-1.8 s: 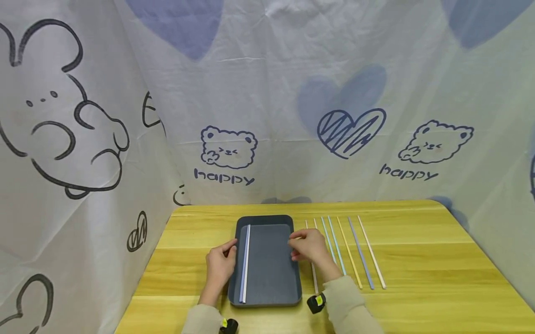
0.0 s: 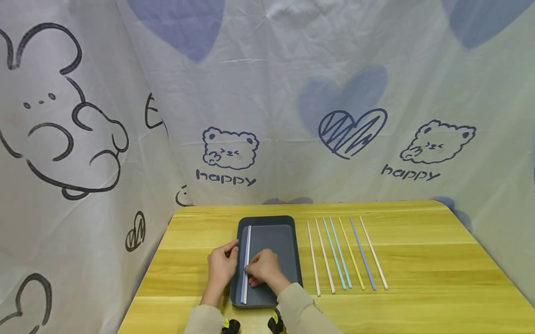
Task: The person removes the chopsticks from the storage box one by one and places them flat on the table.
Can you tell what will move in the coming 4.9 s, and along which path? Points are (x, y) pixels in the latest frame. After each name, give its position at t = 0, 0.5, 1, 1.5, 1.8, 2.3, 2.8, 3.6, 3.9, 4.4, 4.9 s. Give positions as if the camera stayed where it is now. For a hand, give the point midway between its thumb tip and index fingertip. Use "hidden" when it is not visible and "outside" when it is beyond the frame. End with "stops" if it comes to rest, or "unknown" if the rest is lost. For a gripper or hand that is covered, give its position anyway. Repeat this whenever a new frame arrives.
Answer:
white chopstick: (248, 263) (249, 262) (251, 262) (253, 263) (254, 263) (257, 263) (262, 249) (301, 236) (318, 234) (340, 235) (360, 240)
right hand: (247, 265) (249, 266) (251, 266) (251, 266) (252, 265) (253, 266) (260, 251) (297, 237) (313, 236) (334, 235) (353, 240)

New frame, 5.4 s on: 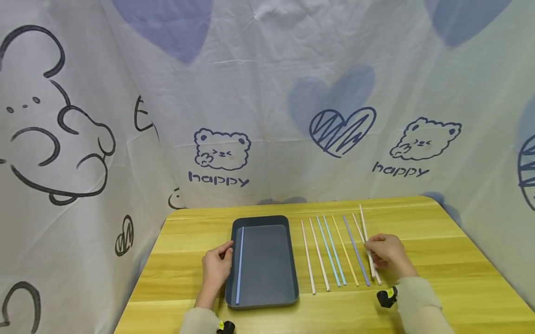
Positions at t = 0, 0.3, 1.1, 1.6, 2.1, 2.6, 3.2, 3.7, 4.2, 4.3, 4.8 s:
white chopstick: (367, 241) (373, 243) (378, 247) stops
right hand: (359, 241) (365, 243) (370, 246) (371, 248) (370, 248) (365, 238) (328, 231) (298, 229) (270, 237) (265, 240) (250, 254)

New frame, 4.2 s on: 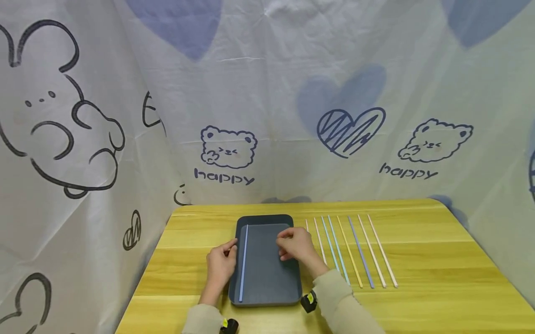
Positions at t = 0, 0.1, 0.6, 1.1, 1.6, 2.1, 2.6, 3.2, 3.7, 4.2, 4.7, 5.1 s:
periwinkle blue chopstick: (244, 263) (244, 263) (244, 263) (244, 263) (244, 263) (244, 263) (244, 263) (247, 263) (247, 263) (251, 263) (259, 250) (273, 239)
right hand: (274, 236) (269, 240) (254, 253) (249, 259) (248, 261) (244, 263) (242, 265) (246, 267) (246, 266) (247, 267) (257, 253) (269, 241)

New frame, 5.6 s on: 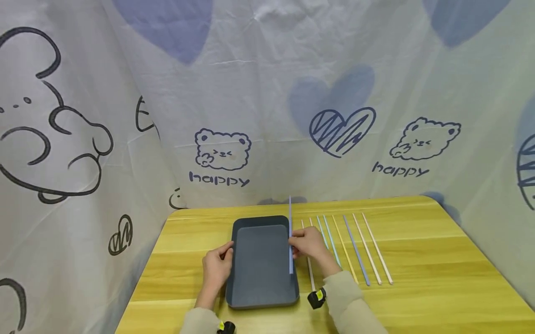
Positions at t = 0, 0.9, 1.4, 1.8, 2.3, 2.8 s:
periwinkle blue chopstick: (291, 235) (329, 237) (351, 240) (368, 243) (382, 246) hidden
right hand: (287, 234) (323, 231) (344, 232) (361, 234) (375, 241) unknown

